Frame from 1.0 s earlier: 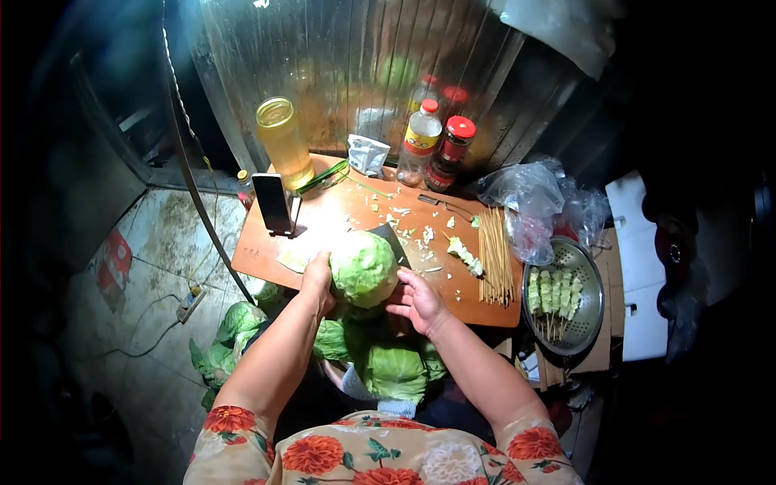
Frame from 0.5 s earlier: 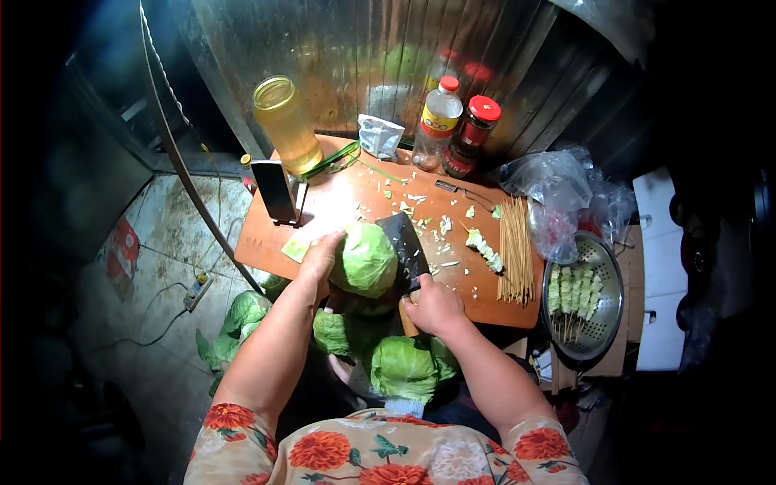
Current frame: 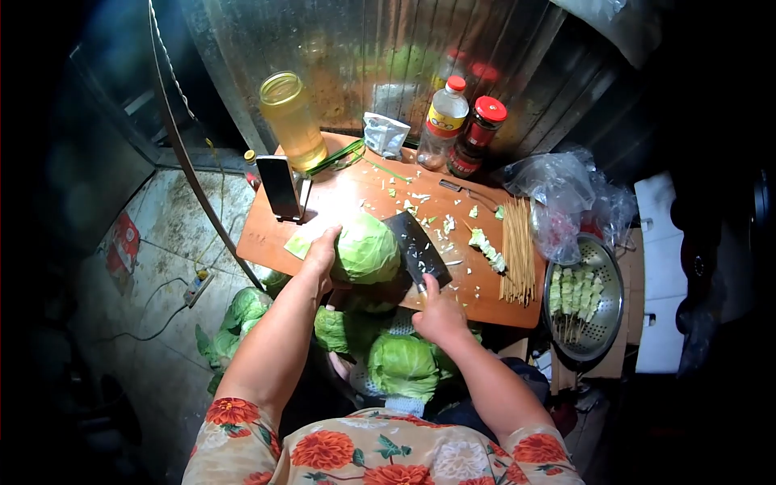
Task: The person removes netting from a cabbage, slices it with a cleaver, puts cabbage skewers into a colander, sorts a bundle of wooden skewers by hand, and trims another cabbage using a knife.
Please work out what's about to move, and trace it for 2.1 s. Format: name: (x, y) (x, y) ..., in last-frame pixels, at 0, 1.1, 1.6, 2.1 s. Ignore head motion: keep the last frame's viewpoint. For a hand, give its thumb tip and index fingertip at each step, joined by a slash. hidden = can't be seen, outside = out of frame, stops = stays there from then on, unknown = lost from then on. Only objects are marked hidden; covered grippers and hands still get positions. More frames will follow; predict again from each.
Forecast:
round green cabbage: (365, 250) (404, 250) stops
cleaver with wooden handle: (420, 257) (418, 269) (419, 275) (403, 242)
left hand: (342, 223)/(345, 236) (397, 253)/(377, 223) (404, 253)/(381, 225) (404, 255)/(382, 226)
right hand: (421, 315)/(431, 276) (428, 351)/(433, 315) (432, 339)/(437, 329) (418, 294)/(422, 303)

